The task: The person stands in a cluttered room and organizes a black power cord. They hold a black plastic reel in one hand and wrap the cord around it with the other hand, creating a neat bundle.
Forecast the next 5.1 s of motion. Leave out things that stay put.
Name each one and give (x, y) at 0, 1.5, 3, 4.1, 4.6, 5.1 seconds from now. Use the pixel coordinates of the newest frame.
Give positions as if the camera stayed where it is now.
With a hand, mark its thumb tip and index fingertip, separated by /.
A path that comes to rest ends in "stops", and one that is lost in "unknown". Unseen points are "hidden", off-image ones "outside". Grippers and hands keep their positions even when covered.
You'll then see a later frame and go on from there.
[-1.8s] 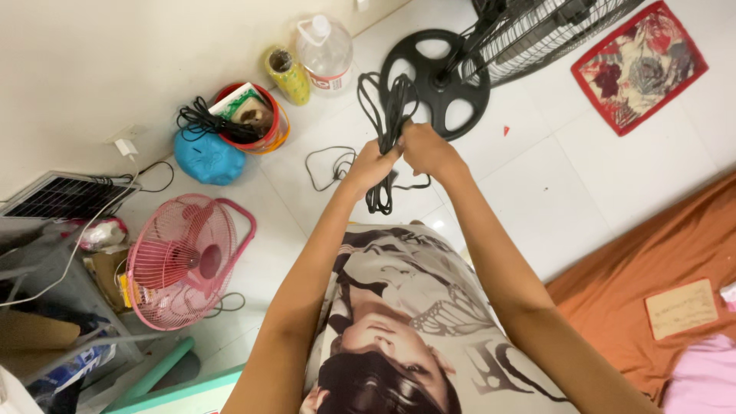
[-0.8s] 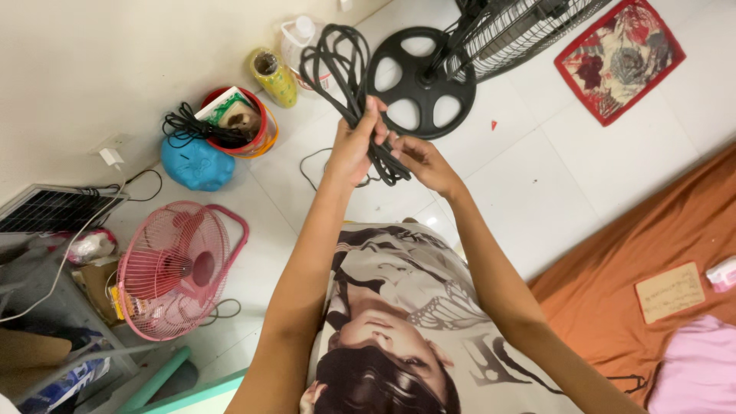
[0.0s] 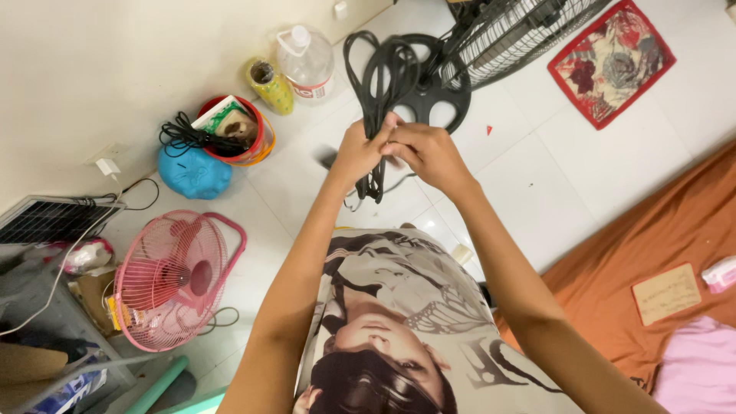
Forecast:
long black power cord: (377, 117) (342, 143) (349, 149) (318, 120) (287, 73) (407, 143)
left hand: (392, 118)/(400, 133) (328, 121)/(363, 128) (373, 148)/(364, 166) (317, 98)/(325, 121) (309, 66)/(298, 81) (424, 157)/(416, 159)
right hand: (381, 153)/(389, 146) (342, 136)/(351, 133) (385, 124)/(388, 96) (361, 156)/(362, 149) (387, 159)/(385, 159) (420, 144)/(448, 125)

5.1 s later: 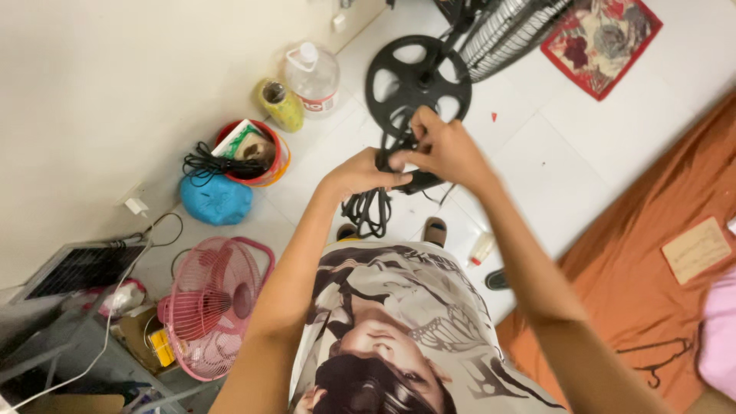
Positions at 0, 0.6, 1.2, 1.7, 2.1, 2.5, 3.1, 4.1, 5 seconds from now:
long black power cord: (385, 167) (473, 148) (495, 121) (368, 106) (279, 139) (338, 163) (302, 205) (370, 208) (350, 203)
left hand: (405, 176)/(398, 178) (498, 158)/(481, 164) (516, 116)/(519, 128) (375, 89)/(387, 99) (295, 121)/(291, 124) (307, 161)/(349, 146) (329, 195)/(325, 200) (381, 221)/(372, 218) (344, 209)/(342, 205)
right hand: (396, 167)/(420, 144) (542, 104)/(543, 109) (538, 134)/(521, 111) (449, 157)/(441, 158) (397, 174)/(401, 172) (337, 202)/(333, 148) (348, 146)/(326, 115) (298, 145)/(295, 128) (337, 180)/(331, 169)

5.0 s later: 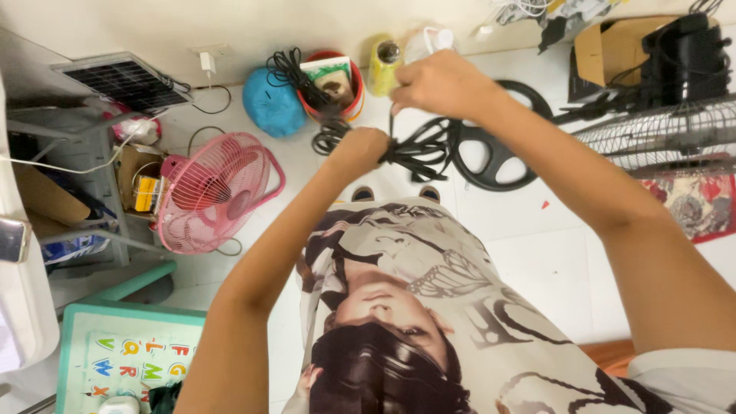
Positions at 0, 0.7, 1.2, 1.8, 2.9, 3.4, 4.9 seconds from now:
long black power cord: (391, 149) (361, 166) (307, 92) (379, 134) (386, 171) (410, 162) (407, 169)
left hand: (377, 156)/(378, 150) (353, 176)/(356, 166) (328, 101)/(312, 92) (382, 150)/(377, 131) (388, 174)/(383, 145) (414, 181)/(406, 131) (397, 153)/(394, 142)
right hand: (403, 114)/(406, 102) (486, 18)/(480, 21) (415, 154)/(414, 151) (403, 64)/(404, 61) (392, 170)/(384, 149) (445, 135)/(434, 137) (405, 147)/(415, 119)

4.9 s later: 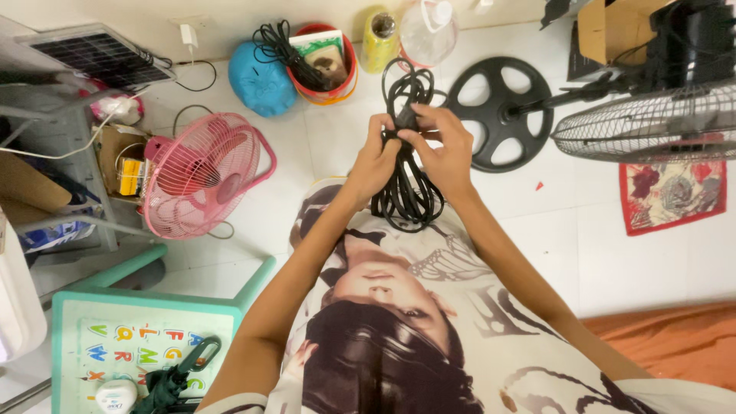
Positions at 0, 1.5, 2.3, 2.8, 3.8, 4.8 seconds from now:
long black power cord: (405, 155) (402, 161) (401, 163) (403, 164) (405, 183) (413, 176)
left hand: (394, 139)/(391, 127) (399, 138)/(392, 113) (393, 143)/(400, 126) (387, 144)/(401, 123) (383, 149)/(389, 131) (396, 149)/(399, 142)
right hand: (403, 132)/(413, 102) (414, 137)/(409, 111) (418, 140)/(416, 119) (413, 139)/(410, 121) (401, 158)/(400, 148) (412, 144)/(414, 144)

